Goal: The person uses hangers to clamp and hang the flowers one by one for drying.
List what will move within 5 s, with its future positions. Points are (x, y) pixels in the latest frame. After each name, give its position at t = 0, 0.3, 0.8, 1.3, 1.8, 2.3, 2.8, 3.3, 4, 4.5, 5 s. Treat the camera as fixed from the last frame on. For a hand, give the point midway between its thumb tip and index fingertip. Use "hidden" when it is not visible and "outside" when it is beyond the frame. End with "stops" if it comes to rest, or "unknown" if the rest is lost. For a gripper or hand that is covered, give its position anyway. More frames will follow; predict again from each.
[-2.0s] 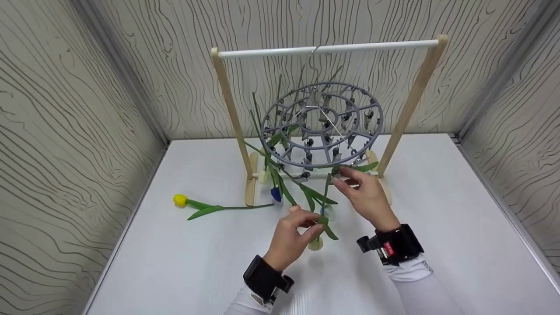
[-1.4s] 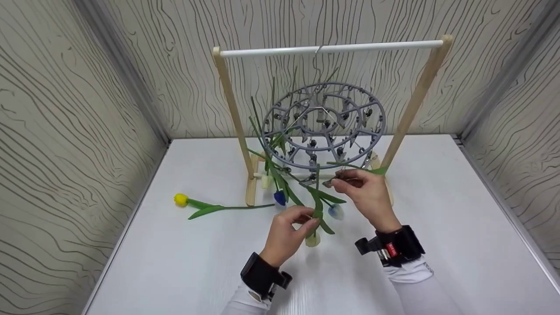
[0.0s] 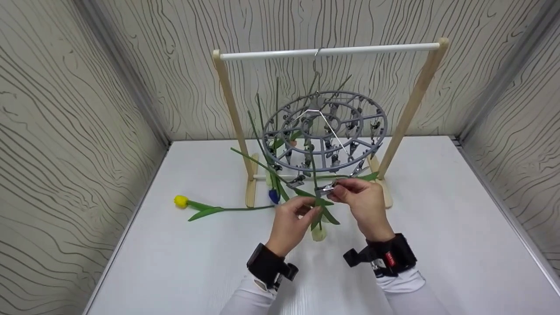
cream-white tulip: (317, 197) (319, 198) (318, 198) (313, 196) (308, 193) (306, 188) (294, 184) (282, 178) stops
yellow tulip: (223, 209) (223, 209) (223, 209) (223, 209) (223, 209) (223, 209) (223, 209) (223, 209) (221, 211) (222, 222) (231, 225)
left hand: (328, 213) (329, 214) (328, 215) (324, 213) (321, 211) (315, 204) (305, 205) (262, 215) (220, 220) (222, 229) (233, 234)
right hand: (340, 192) (340, 192) (336, 192) (331, 192) (335, 198) (351, 216) (367, 230) (379, 240) (394, 246) (392, 248) (390, 251)

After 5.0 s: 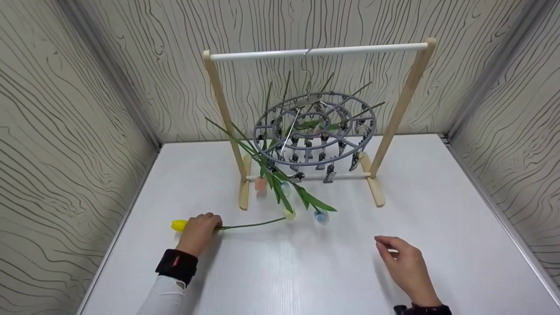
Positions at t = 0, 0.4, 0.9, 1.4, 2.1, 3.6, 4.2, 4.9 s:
yellow tulip: (225, 227) (256, 236) (297, 237) (328, 231) (344, 225) (340, 212) (337, 209) (322, 200)
left hand: (227, 236) (254, 248) (296, 253) (328, 248) (342, 243) (347, 230) (343, 228) (330, 219)
right hand: (383, 249) (380, 251) (369, 253) (364, 247) (348, 230) (370, 163) (363, 171) (343, 191)

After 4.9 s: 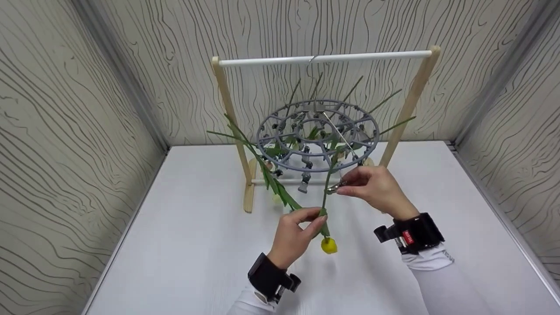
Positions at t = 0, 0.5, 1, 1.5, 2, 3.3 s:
yellow tulip: (324, 204) (313, 197) (314, 195) (313, 195) (311, 194) (299, 191)
left hand: (333, 223) (323, 215) (323, 214) (324, 214) (322, 213) (311, 205)
right hand: (346, 195) (339, 196) (337, 197) (334, 197) (332, 195) (356, 222)

